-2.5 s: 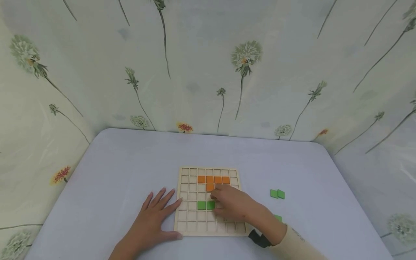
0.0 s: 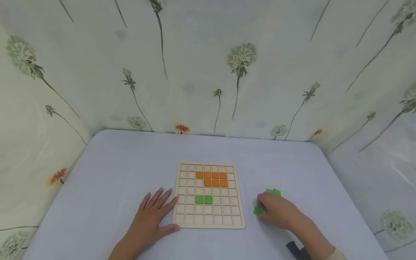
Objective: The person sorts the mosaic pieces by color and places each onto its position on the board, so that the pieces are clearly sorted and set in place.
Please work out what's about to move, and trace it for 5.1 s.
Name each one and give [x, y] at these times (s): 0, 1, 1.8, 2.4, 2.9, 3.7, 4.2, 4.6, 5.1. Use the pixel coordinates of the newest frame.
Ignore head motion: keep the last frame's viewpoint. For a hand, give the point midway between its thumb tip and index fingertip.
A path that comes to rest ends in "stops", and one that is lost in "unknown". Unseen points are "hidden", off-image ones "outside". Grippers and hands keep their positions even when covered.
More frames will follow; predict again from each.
green square mosaic tile: [258, 211] [257, 208] [242, 201] [225, 196] [218, 196] stops
right hand: [265, 210] [265, 206] [251, 200] [235, 196] [229, 195] stops

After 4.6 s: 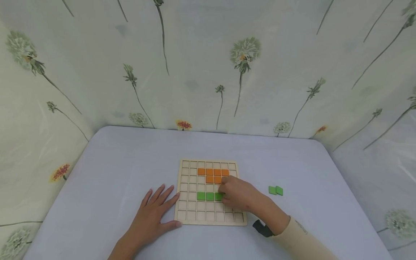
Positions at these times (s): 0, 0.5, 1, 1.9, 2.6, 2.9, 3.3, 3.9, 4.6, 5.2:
right hand: [230, 196] [232, 194] [244, 188] [270, 187] [278, 189] [279, 191] [280, 191] [281, 191] [277, 190] [272, 191]

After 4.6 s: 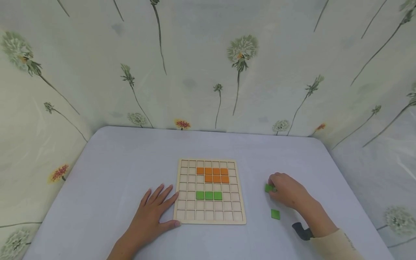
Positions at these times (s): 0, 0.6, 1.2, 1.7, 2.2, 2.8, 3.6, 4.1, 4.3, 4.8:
green square mosaic tile: [269, 188] [264, 189] [253, 188] [241, 188] [230, 190] [220, 194] [211, 197] [208, 199] [207, 199] [202, 201]
right hand: [276, 189] [271, 190] [260, 189] [249, 189] [237, 190] [227, 193] [219, 196] [215, 198] [213, 198] [211, 199]

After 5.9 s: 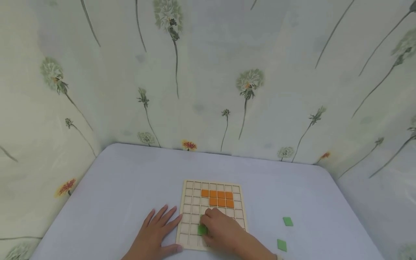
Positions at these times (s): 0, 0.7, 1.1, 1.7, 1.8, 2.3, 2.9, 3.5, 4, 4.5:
right hand: [211, 228] [211, 226] [211, 225] [213, 225] [214, 225] [218, 221] [239, 222] [261, 224] [280, 229] [288, 239]

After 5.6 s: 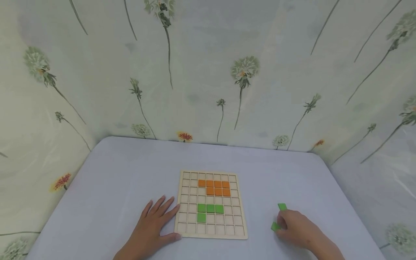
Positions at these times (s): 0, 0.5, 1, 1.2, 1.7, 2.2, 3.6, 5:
green square mosaic tile: [276, 227] [274, 224] [262, 217] [254, 214] [231, 212] [216, 213] [210, 218] [211, 218]
right hand: [282, 225] [281, 222] [268, 215] [261, 212] [238, 212] [224, 212] [221, 215] [225, 211]

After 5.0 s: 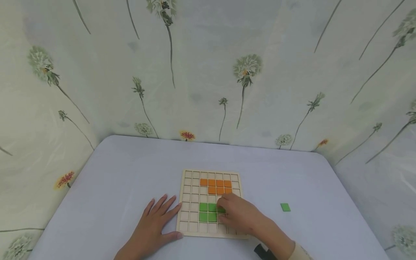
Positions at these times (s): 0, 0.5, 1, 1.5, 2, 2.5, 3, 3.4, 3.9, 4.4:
green square mosaic tile: [285, 207] [285, 207] [285, 207] [285, 207] [285, 207] [285, 207] [280, 206] [270, 203] [249, 201] [229, 208]
right hand: [227, 211] [237, 203] [257, 196] [274, 200] [287, 203] [290, 205] [284, 204] [275, 202] [254, 202] [234, 208]

